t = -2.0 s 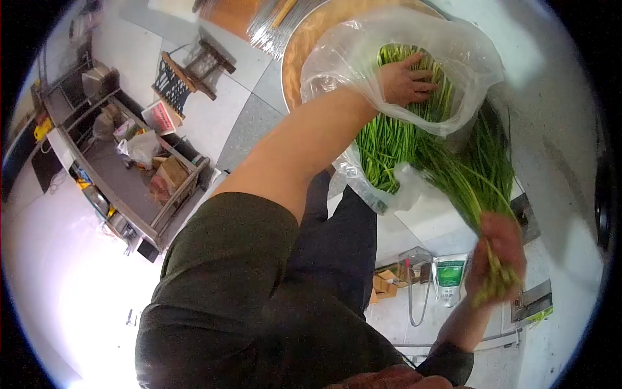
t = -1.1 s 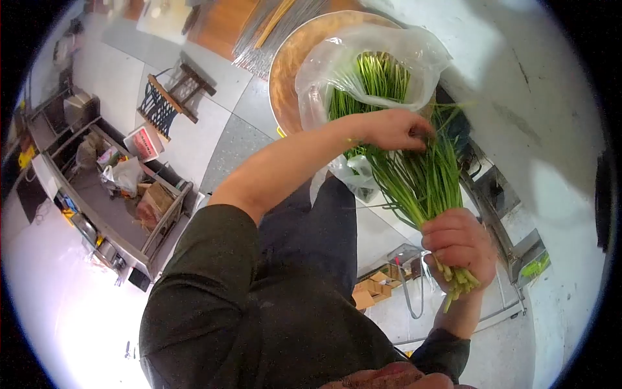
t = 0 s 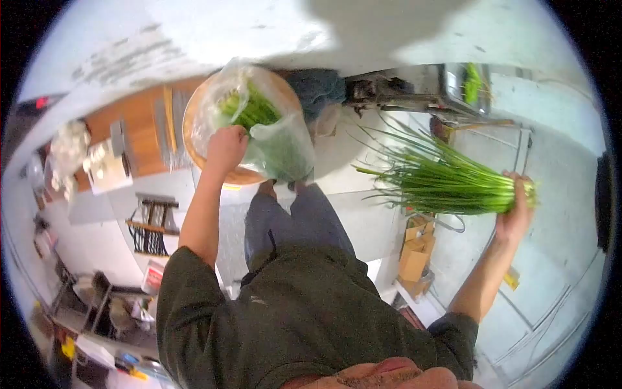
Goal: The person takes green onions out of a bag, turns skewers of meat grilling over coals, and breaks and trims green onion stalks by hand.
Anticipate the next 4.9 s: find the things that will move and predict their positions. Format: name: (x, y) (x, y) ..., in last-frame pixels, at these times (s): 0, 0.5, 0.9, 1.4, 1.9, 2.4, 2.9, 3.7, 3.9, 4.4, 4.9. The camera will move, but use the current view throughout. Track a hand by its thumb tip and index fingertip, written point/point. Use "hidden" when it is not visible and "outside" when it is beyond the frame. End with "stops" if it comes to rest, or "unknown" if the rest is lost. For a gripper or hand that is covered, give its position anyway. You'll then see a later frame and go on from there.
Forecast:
bunch of green onions: (457, 187) (475, 201) (482, 211) (502, 187) (524, 150) (517, 86) (487, 27) (452, 8) (457, 11) (463, 8) outside
left hand: (248, 136)/(246, 131) (488, 229)/(494, 202) (503, 225)/(502, 220) (510, 202)/(511, 190) (513, 146)/(509, 135) (503, 101)/(501, 95) (499, 91)/(497, 90) (495, 54)/(490, 52) (489, 50)/(483, 49) (493, 24)/(491, 23) unknown
right hand: (519, 183)/(520, 176) (522, 200)/(521, 195) (529, 218)/(527, 206) (516, 187)/(517, 182) (537, 150)/(537, 146) (529, 81)/(527, 78) (498, 28)/(493, 24) (470, 27)/(466, 23) (479, 30)/(468, 20) outside unknown

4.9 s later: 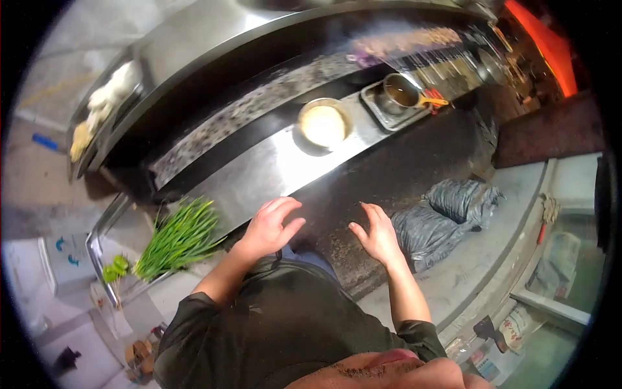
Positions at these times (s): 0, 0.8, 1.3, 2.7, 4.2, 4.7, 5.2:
left hand: (301, 221)/(298, 207) (473, 122)/(470, 120) (499, 107)/(495, 103) (479, 83)/(473, 80) (471, 73)/(464, 72) (462, 63)/(455, 60) (467, 62)/(460, 58)
right hand: (355, 223)/(366, 204) (550, 100)/(542, 78) (511, 100)/(509, 98) (464, 59)/(467, 52) (467, 53)/(463, 55) (470, 55)/(468, 51) (457, 60)/(457, 61)

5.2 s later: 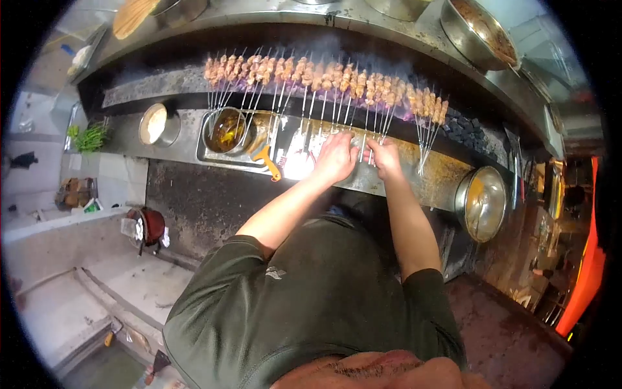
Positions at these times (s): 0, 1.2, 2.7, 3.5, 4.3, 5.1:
bunch of meat skewers: (383, 90) (378, 87) (394, 90) (397, 86) (389, 89) (388, 89)
single meat skewer: (354, 83) (354, 83) (354, 83) (342, 95) (359, 81) (363, 84)
left hand: (357, 147)/(350, 134) (326, 148)/(321, 138) (368, 153)/(362, 149) (373, 134)/(377, 138) (353, 123)/(358, 127) (361, 122)/(361, 129)
right hand: (368, 139)/(371, 141) (358, 136)/(367, 134) (387, 137)/(377, 136) (396, 133)/(386, 133) (384, 131)/(371, 130) (395, 156)/(404, 146)

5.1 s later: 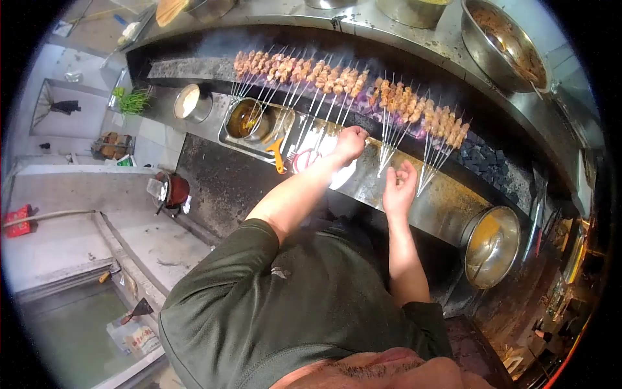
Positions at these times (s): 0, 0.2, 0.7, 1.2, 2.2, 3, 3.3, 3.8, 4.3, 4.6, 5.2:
left hand: (365, 131)/(365, 137) (371, 133)/(370, 140) (366, 132)/(366, 140) (272, 122)/(271, 113) (252, 125)/(255, 116) (276, 117)/(264, 100) (280, 119)/(252, 97) (269, 120)/(257, 100) (265, 116)/(261, 105) (260, 113)/(262, 107) (276, 112)/(287, 111)
right hand: (389, 170)/(403, 162) (397, 173)/(411, 165) (387, 171)/(401, 161) (308, 132)/(349, 124) (331, 127)/(337, 131) (333, 127)/(322, 123) (338, 124)/(329, 127) (341, 127)/(332, 128) (347, 136)/(344, 135) (350, 145)/(352, 145) (342, 153)/(347, 153)

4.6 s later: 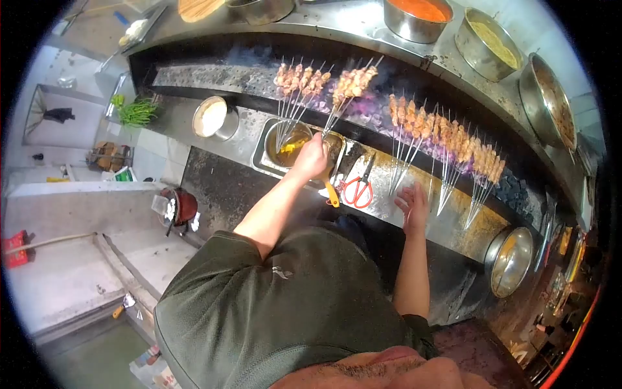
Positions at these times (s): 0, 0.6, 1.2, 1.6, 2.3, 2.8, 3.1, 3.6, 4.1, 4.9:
bunch of meat skewers: (353, 84) (358, 93) stops
left hand: (324, 145)/(322, 137) (344, 145)/(355, 145) (347, 144)/(360, 144) (347, 140)/(359, 145) (340, 136)/(352, 149) (286, 130)/(274, 120) (274, 128)/(271, 124) (290, 129)/(300, 127) (286, 125)/(300, 126) (274, 127)/(292, 131)
right hand: (418, 186)/(413, 182) (411, 194)/(410, 191) (407, 200)/(407, 198) (405, 204)/(405, 200) (405, 206)/(404, 203) (406, 210)/(405, 206) (401, 212)/(402, 211) (383, 208)/(384, 205) (365, 204)/(374, 200) (377, 223)/(388, 222)

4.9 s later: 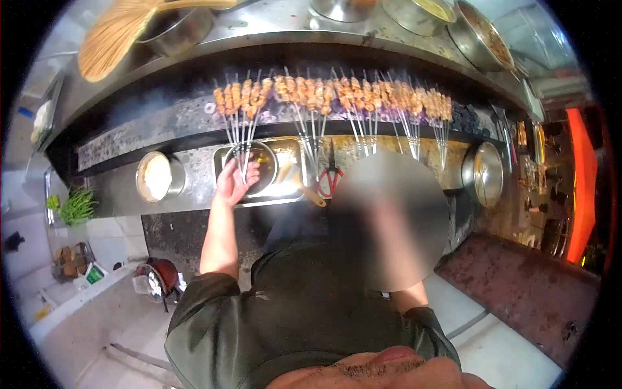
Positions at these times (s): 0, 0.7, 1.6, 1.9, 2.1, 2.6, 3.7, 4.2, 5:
bunch of green onions: (77, 206) (77, 206) (77, 206) (77, 206) (77, 206) (76, 210) (64, 219) (60, 226) (60, 226)
single green onion stalk: hidden hidden hidden hidden hidden hidden (54, 224) (48, 237) (54, 274)
left hand: (232, 159)/(251, 155) (205, 230)/(215, 225) (105, 277)/(105, 264) (91, 279)/(95, 275) (83, 275)/(85, 271) (56, 231)/(59, 231) (51, 224)/(53, 220) (46, 238)/(47, 234) (52, 277)/(53, 274)
right hand: (369, 203)/(376, 196) (385, 204)/(387, 211) (121, 285)/(109, 277) (83, 249)/(80, 242) (56, 226)/(55, 216) (64, 220)/(65, 205) (53, 220)/(53, 215) (47, 236)/(49, 233) (53, 272)/(56, 272)

